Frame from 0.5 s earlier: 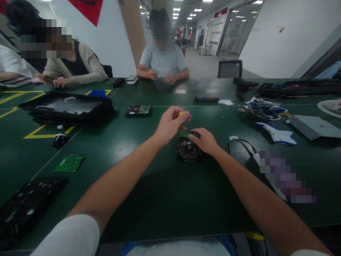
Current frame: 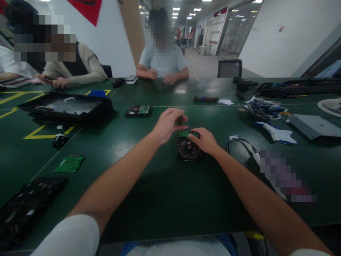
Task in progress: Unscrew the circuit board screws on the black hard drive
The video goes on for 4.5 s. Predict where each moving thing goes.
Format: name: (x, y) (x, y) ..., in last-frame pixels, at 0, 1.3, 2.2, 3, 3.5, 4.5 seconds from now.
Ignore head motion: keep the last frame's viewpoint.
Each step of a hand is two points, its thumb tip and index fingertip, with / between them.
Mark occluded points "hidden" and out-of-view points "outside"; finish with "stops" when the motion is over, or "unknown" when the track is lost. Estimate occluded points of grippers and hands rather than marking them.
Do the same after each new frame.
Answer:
yellow and black screwdriver: (180, 121) (178, 119) (179, 120) (176, 120) (174, 115) (179, 117)
left hand: (185, 110)/(182, 113) (182, 110)/(182, 113) (185, 110)/(182, 113) (181, 112)/(182, 117) (179, 110)/(180, 115) (183, 118)/(185, 105)

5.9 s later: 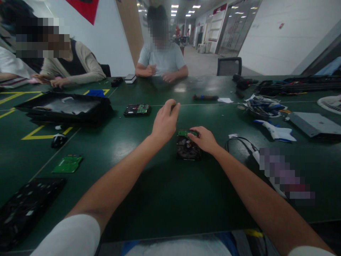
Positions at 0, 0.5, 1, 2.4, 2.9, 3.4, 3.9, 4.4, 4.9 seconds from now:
yellow and black screwdriver: (174, 111) (180, 113) (177, 111) (177, 112) (178, 116) (178, 119) stops
left hand: (175, 115)/(182, 104) (183, 122)/(184, 123) (177, 118)/(188, 107) (179, 116)/(182, 106) (184, 112)/(185, 108) (182, 111)/(181, 111) (183, 110)/(187, 115) (184, 110)/(179, 115) (182, 110)/(180, 114)

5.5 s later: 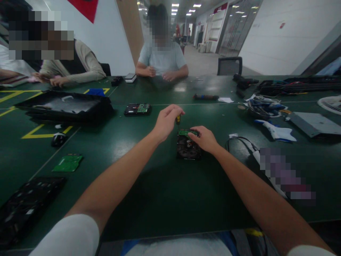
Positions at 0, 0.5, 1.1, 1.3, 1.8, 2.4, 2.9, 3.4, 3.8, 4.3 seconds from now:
yellow and black screwdriver: (178, 119) (177, 119) (179, 120) (176, 118) (176, 117) (178, 117) (182, 116) (179, 114) stops
left hand: (180, 109)/(183, 115) (180, 109)/(179, 112) (183, 112)/(183, 111) (178, 109)/(181, 110) (176, 109)/(182, 112) (179, 107)/(179, 107) (185, 119)/(187, 107) (183, 118)/(179, 103) (178, 114)/(183, 103) (183, 117)/(181, 106)

